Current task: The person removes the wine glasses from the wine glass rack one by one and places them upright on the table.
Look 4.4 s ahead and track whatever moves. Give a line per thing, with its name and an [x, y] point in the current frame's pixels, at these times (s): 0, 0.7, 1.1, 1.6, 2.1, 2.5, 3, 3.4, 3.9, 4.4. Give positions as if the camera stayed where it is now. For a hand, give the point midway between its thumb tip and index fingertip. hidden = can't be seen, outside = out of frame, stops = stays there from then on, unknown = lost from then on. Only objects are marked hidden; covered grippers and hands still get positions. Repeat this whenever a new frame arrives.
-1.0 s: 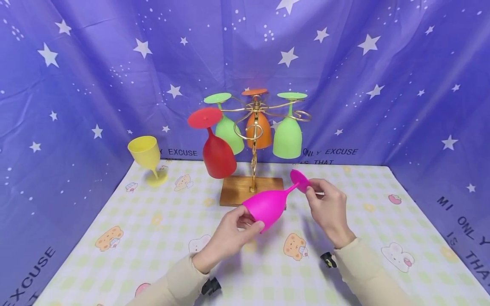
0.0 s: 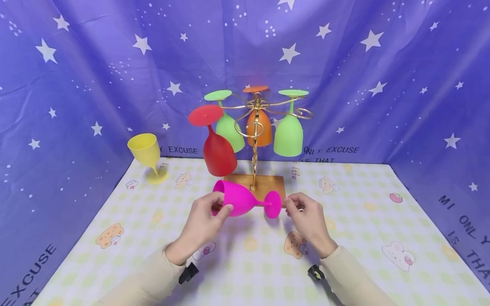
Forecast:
magenta plastic wine glass: [243, 200] [203, 187] [187, 173] [183, 158] [177, 152] [179, 153] [179, 153] [174, 154] stops
left hand: [234, 210] [204, 193] [189, 175] [183, 158] [182, 153] [183, 154] [182, 154] [186, 149] [208, 172] [224, 191]
right hand: [292, 201] [293, 191] [290, 191] [290, 194] stops

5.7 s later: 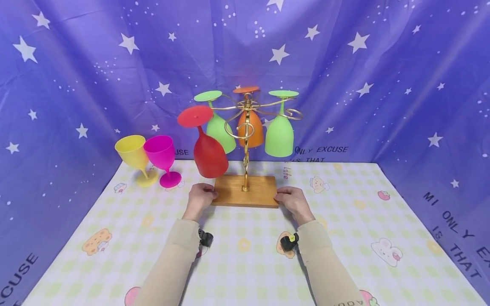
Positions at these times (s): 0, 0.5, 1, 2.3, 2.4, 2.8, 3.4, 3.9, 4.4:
right hand: [282, 194] [283, 194] [301, 169] [308, 91] [306, 93] [300, 95] [301, 96] [299, 100] [308, 96]

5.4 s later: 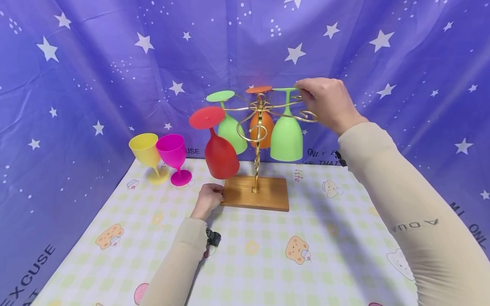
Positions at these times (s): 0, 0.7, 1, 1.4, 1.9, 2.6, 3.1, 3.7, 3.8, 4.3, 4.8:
green plastic wine glass: [287, 134] [284, 132] [284, 133] [287, 132] [298, 133] [311, 148] [308, 166] [299, 183] [295, 184] [282, 192] [273, 196]
left hand: [229, 195] [229, 195] [228, 195] [228, 195] [229, 195] [229, 195] [230, 194] [245, 199] [249, 204] [267, 216] [266, 213]
right hand: [307, 88] [302, 86] [302, 87] [305, 86] [320, 86] [341, 106] [343, 129] [335, 149] [332, 152] [322, 163] [314, 176]

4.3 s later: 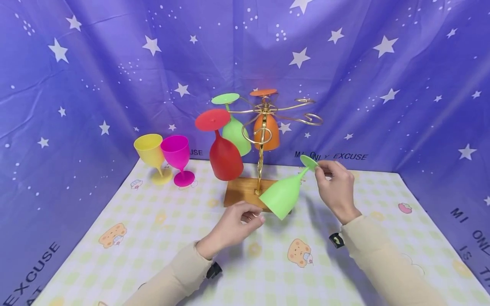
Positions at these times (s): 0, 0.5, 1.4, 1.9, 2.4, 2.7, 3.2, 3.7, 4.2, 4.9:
green plastic wine glass: [285, 194] [276, 198] [260, 195] [252, 191] [243, 191] [231, 195] [208, 195] [197, 191] [184, 182] [164, 176]
left hand: [270, 217] [269, 215] [257, 207] [254, 202] [245, 200] [236, 201] [217, 201] [201, 192] [185, 182] [165, 175]
right hand: [325, 166] [317, 179] [304, 196] [298, 199] [298, 203] stops

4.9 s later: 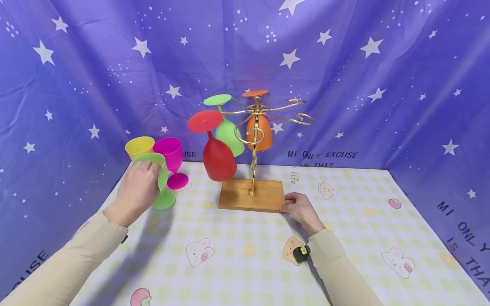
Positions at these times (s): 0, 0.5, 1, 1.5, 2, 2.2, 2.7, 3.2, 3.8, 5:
green plastic wine glass: [156, 176] [151, 176] [152, 177] [141, 168] stops
left hand: [157, 178] [150, 176] [151, 174] [162, 168] [179, 146] [186, 134] [206, 119] [215, 123] [210, 119] [223, 114]

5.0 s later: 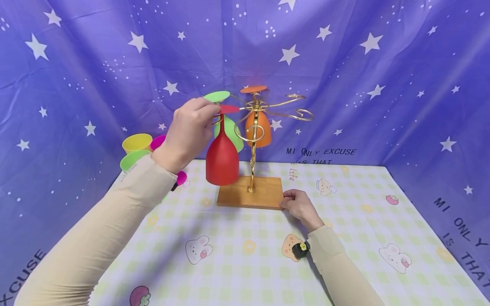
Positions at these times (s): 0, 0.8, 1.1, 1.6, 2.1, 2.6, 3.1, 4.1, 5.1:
red plastic wine glass: [222, 156] [225, 167] [223, 172] [219, 182] [225, 191] [230, 198] [236, 197] [262, 183] [295, 186]
left hand: [222, 111] [223, 121] [217, 127] [208, 137] [206, 149] [208, 162] [207, 167] [227, 184] [228, 194]
right hand: [289, 201] [289, 201] [289, 200] [289, 200] [289, 199] [286, 194] [272, 199] [292, 181] [322, 186]

